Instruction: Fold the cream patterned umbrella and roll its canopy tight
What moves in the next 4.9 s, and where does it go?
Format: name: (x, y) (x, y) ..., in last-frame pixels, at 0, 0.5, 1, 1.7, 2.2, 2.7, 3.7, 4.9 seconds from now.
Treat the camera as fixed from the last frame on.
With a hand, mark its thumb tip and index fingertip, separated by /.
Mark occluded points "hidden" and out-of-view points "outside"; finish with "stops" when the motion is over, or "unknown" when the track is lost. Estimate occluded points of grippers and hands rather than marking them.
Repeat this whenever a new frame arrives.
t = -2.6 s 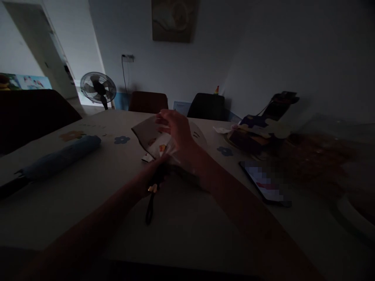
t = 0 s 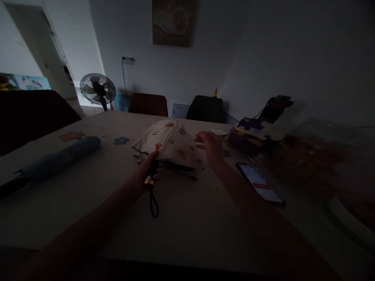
left hand: (158, 153)/(160, 162) (154, 152)/(156, 160) (154, 151)/(155, 160) (155, 151)/(157, 159) (155, 151)/(156, 158) (162, 154)/(162, 162) (170, 161)/(167, 170) (163, 156)/(161, 163)
right hand: (200, 133)/(198, 135) (196, 151)/(189, 154) (184, 161)/(194, 152) unknown

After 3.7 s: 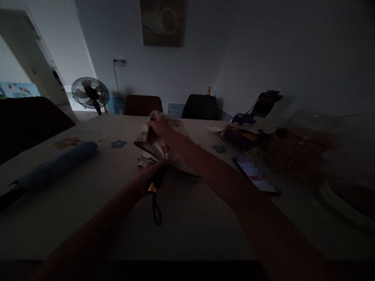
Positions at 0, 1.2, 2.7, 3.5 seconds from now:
cream patterned folding umbrella: (165, 148) (165, 147) (158, 145) (157, 140)
left hand: (169, 160)/(167, 169) (162, 156)/(160, 163) (154, 150)/(154, 162) (149, 149)/(148, 164)
right hand: (147, 121)/(148, 123) (193, 152)/(192, 154) (153, 117)/(156, 120) (185, 128)/(186, 124)

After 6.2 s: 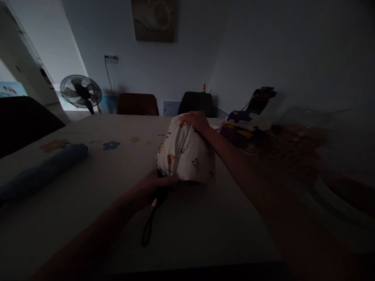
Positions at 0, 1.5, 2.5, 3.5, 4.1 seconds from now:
cream patterned folding umbrella: (182, 155) (160, 147) (163, 147) (161, 145) (170, 155)
left hand: (179, 180)/(177, 178) (158, 162)/(157, 167) (161, 164)/(158, 169) unknown
right hand: (181, 116)/(187, 122) (181, 132)/(182, 137) (186, 128)/(186, 132) (184, 135)/(180, 137) (173, 115)/(173, 118)

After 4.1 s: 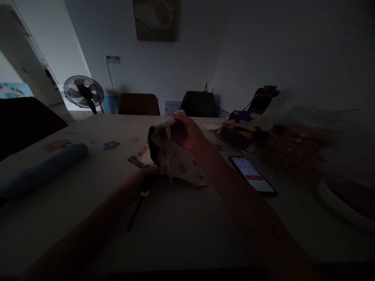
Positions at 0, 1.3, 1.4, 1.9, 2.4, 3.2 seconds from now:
cream patterned folding umbrella: (168, 156) (170, 160) (171, 163) (180, 160) (179, 160) (166, 159)
left hand: (159, 171)/(159, 177) (170, 172)/(168, 175) (171, 175)/(168, 177) (168, 171)/(168, 179) (171, 173)/(169, 179) (169, 173)/(165, 181)
right hand: (171, 116)/(170, 119) (158, 107)/(159, 105) (152, 105)/(154, 106) (201, 119)/(200, 122) (186, 128)/(190, 136) (167, 150)/(161, 142)

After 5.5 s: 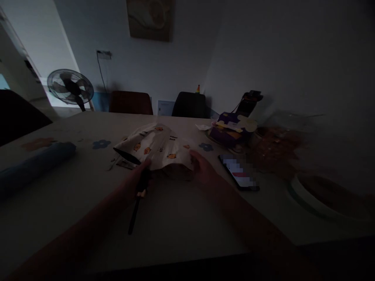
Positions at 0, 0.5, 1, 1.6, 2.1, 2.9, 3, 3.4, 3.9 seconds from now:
cream patterned folding umbrella: (154, 151) (157, 153) (155, 154) (150, 151) (151, 153) (161, 154) (163, 154) (162, 154) (155, 153)
left hand: (151, 161)/(152, 172) (151, 161)/(153, 172) (152, 163)/(154, 171) (159, 164)/(153, 178) (153, 160)/(152, 172) (155, 162)/(155, 178) (157, 162)/(161, 172) (162, 166)/(162, 168) (158, 162)/(156, 173)
right hand: (183, 166)/(184, 152) (183, 165)/(184, 147) (167, 123)/(166, 126) (144, 124)/(142, 128) (139, 126)/(141, 117) (168, 123)/(168, 128) (169, 124)/(173, 128) (164, 124)/(169, 128) (183, 124)/(185, 132)

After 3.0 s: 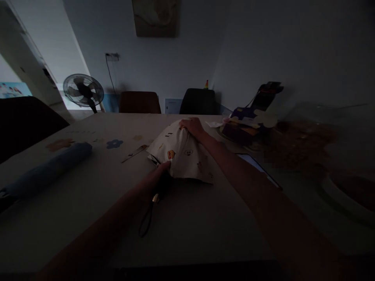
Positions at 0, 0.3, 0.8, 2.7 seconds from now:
cream patterned folding umbrella: (175, 153) (174, 153) (167, 152) (161, 152)
right hand: (180, 122)/(184, 126) (175, 122)/(181, 127) (195, 122)/(196, 130) (176, 122)/(174, 121)

